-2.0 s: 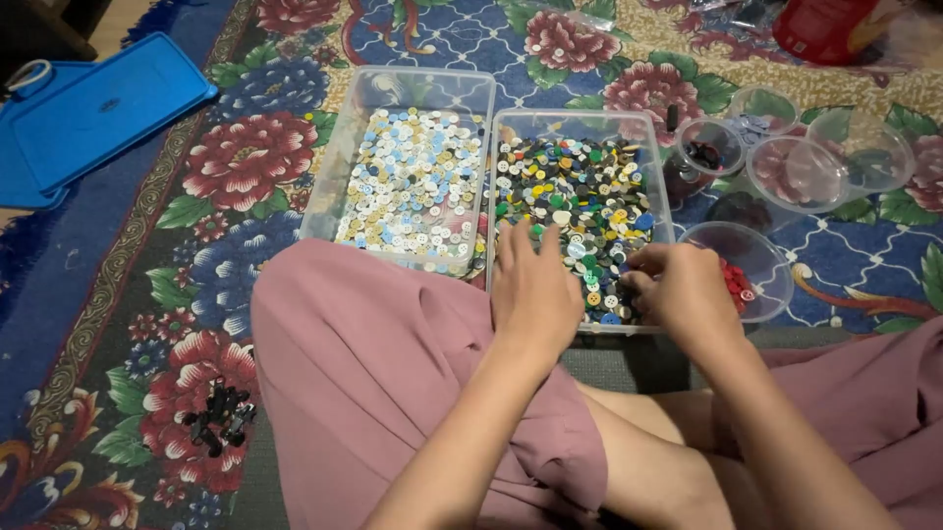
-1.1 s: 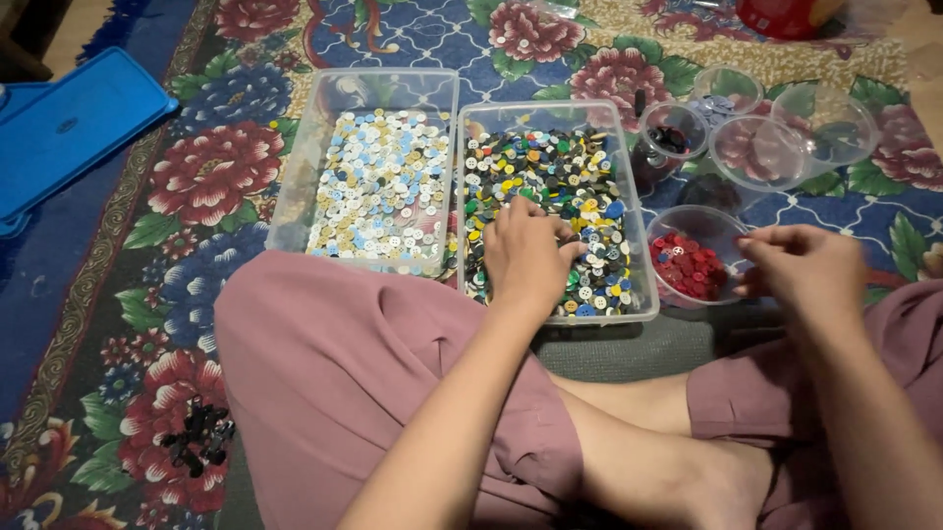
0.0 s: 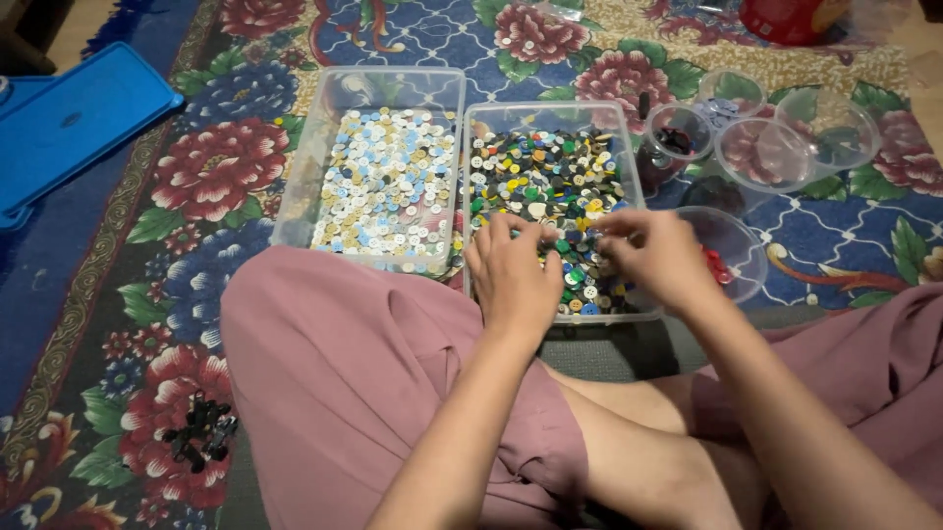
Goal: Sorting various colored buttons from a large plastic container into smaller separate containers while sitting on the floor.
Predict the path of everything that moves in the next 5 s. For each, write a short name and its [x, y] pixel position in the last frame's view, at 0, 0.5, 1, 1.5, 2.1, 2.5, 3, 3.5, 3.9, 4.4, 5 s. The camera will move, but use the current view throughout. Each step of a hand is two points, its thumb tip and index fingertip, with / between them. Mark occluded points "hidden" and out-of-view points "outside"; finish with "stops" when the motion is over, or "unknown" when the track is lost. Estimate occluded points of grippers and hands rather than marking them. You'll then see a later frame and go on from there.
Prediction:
bunch of mixed-color buttons: [579, 261] [579, 261] [569, 270] [555, 203] [555, 218] stops
left hand: [554, 258]/[553, 242] [530, 262]/[526, 239] [527, 262]/[510, 254] [517, 220]/[500, 199] [538, 262]/[552, 247] [541, 278]/[545, 274] [541, 284]/[548, 279] [539, 287]/[544, 281] [535, 279]/[539, 270] [531, 266]/[541, 242] [543, 279]/[572, 285]
right hand: [608, 249]/[595, 231] [604, 264]/[590, 250] [569, 249]/[585, 266] [611, 155]/[582, 177] [599, 254]/[591, 232] [578, 283]/[576, 262] [575, 284]/[573, 279] [572, 287]/[574, 283] [596, 230]/[593, 244] [729, 219]/[734, 223] [608, 287]/[583, 284]

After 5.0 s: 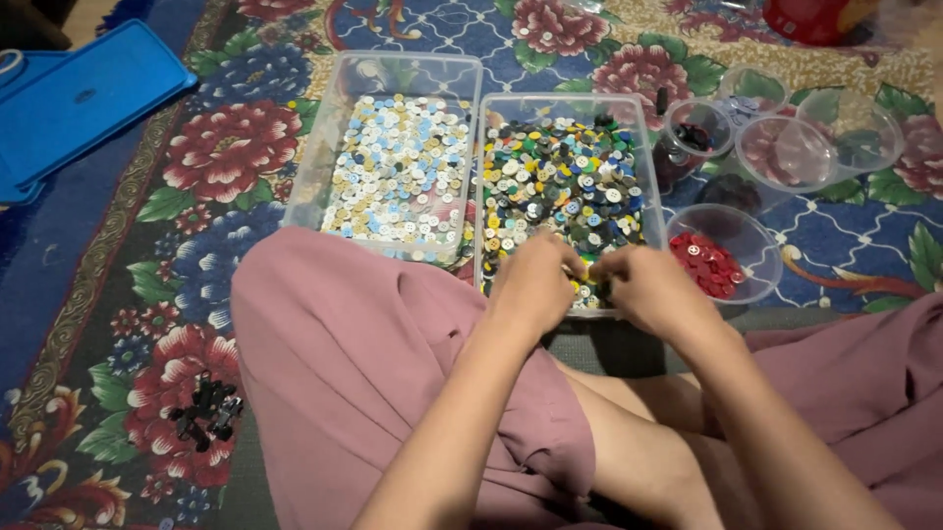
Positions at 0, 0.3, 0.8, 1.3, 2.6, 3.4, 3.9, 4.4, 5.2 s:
bunch of mixed-color buttons: [566, 211] [566, 211] [580, 270] [570, 204] [576, 241] [575, 253] [577, 275] [563, 274] [573, 220]
left hand: [553, 274]/[582, 281] [525, 268]/[513, 254] [568, 268]/[563, 272] [523, 204]/[518, 164] [558, 242]/[563, 241] [526, 258]/[504, 232] [535, 264]/[518, 246] [556, 241]/[549, 253] [515, 205]/[521, 179]
right hand: [619, 283]/[593, 280] [614, 277]/[627, 284] [561, 229]/[591, 261] [649, 174]/[641, 163] [591, 204]/[589, 232] [609, 276]/[612, 250] [623, 270]/[603, 241] [580, 252]/[593, 267] [647, 207]/[636, 180]

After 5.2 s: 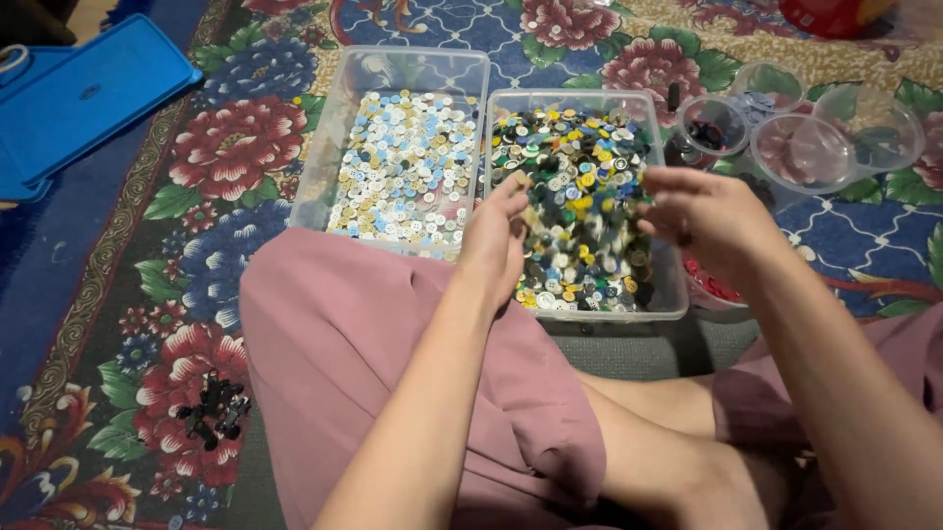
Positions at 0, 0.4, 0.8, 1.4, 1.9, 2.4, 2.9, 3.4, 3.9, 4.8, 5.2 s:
bunch of mixed-color buttons: [582, 218] [580, 219] [580, 219] [580, 219] [580, 219] [580, 219] [580, 219] [580, 219] [580, 219] [580, 219] [578, 258]
left hand: [521, 201]/[527, 174] [523, 190]/[525, 174] [523, 179]/[534, 182] [516, 199]/[519, 173] [526, 220]/[529, 191] [530, 226]/[532, 198] [540, 232]/[520, 193] [546, 237]/[520, 201] [549, 239]/[523, 203] [544, 245]/[529, 209] [561, 246]/[530, 251]
right hand: [656, 204]/[645, 176] [688, 197]/[670, 180] [590, 355]/[605, 359] [577, 354]/[592, 367] [565, 358]/[574, 360] [561, 359]/[567, 356] [589, 239]/[596, 216] [588, 258]/[600, 217] [591, 258]/[595, 224] [593, 256]/[595, 233] [589, 258]/[604, 255]

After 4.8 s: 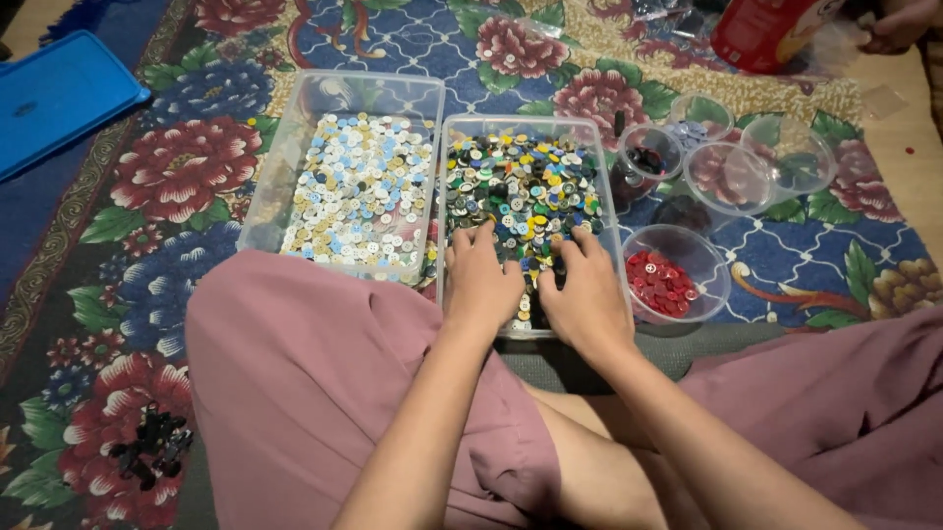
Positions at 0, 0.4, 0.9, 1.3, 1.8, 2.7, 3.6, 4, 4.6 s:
bunch of mixed-color buttons: [530, 240] [536, 275] [535, 236] [531, 224] [538, 240] [533, 238] [534, 247] [534, 255] [535, 236]
left hand: [504, 263]/[490, 228] [522, 264]/[493, 268] [520, 224]/[495, 210] [481, 234]/[469, 193] [500, 259]/[489, 231] [504, 215]/[492, 220] [495, 238]/[457, 193] [513, 234]/[475, 216] [486, 200]/[498, 191]
right hand: [551, 274]/[553, 251] [549, 275]/[564, 272] [573, 203]/[566, 217] [596, 214]/[591, 176] [570, 267]/[563, 252] [589, 193]/[565, 201] [564, 242]/[570, 227] [551, 224]/[579, 223] [610, 191]/[580, 198]

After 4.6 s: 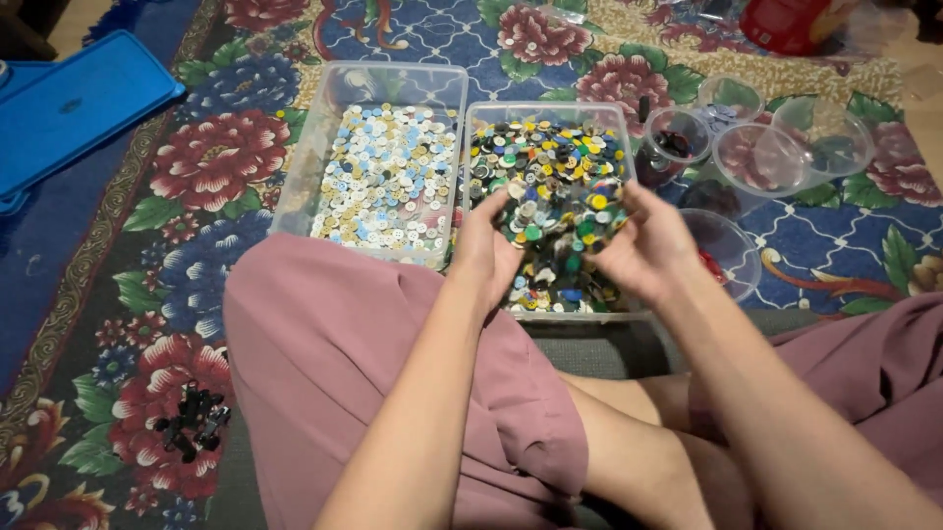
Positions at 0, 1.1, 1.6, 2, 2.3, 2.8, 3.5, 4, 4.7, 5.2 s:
bunch of mixed-color buttons: [557, 224] [545, 165] [570, 171] [564, 212] stops
left hand: [507, 188]/[518, 179] [515, 134]/[483, 135] [531, 179]/[527, 146] [558, 249]/[560, 238] [529, 211]/[541, 205] [553, 262]/[545, 249] [560, 241]/[550, 242] [520, 234]/[502, 185] [505, 262]/[471, 191] [506, 267]/[476, 191]
right hand: [634, 176]/[603, 185] [573, 128]/[587, 127] [612, 172]/[605, 135] [595, 266]/[593, 245] [615, 227]/[611, 220] [618, 225]/[618, 207] [603, 266]/[590, 260] [589, 258]/[572, 253] [596, 272]/[587, 270] [599, 273]/[589, 269]

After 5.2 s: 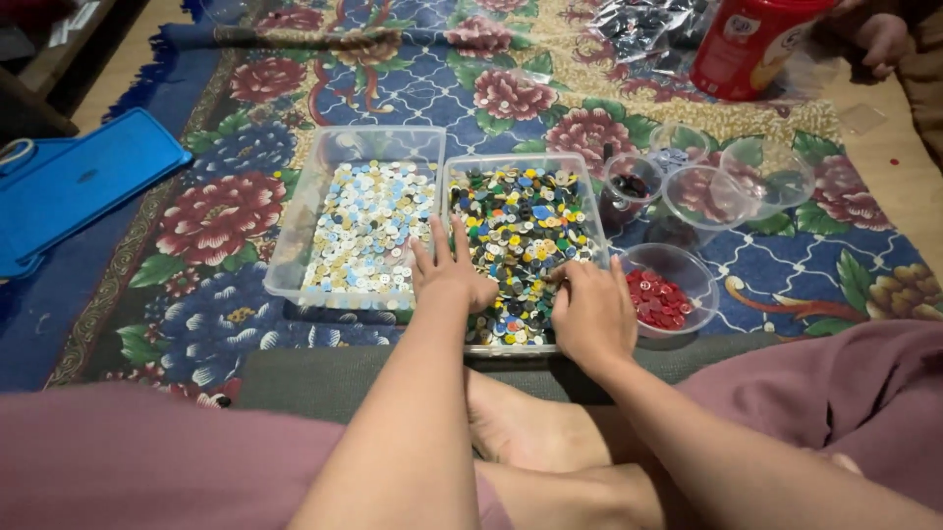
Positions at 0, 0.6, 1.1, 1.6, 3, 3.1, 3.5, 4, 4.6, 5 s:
left hand: [482, 290]/[453, 223] [492, 277]/[457, 218] [483, 267]/[468, 229] [478, 253]/[477, 230] [476, 281]/[484, 250] [475, 286]/[481, 257] [504, 231]/[496, 225] [474, 242]/[483, 208] [495, 273]/[493, 252] [492, 273]/[491, 258]
right hand: [564, 290]/[556, 288] [562, 277]/[557, 266] [574, 251]/[576, 241] [567, 258]/[557, 249] [609, 247]/[601, 230] [608, 248]/[599, 231] [602, 247]/[595, 231] [589, 251]/[595, 227] [602, 230]/[619, 205] [636, 175]/[642, 161]

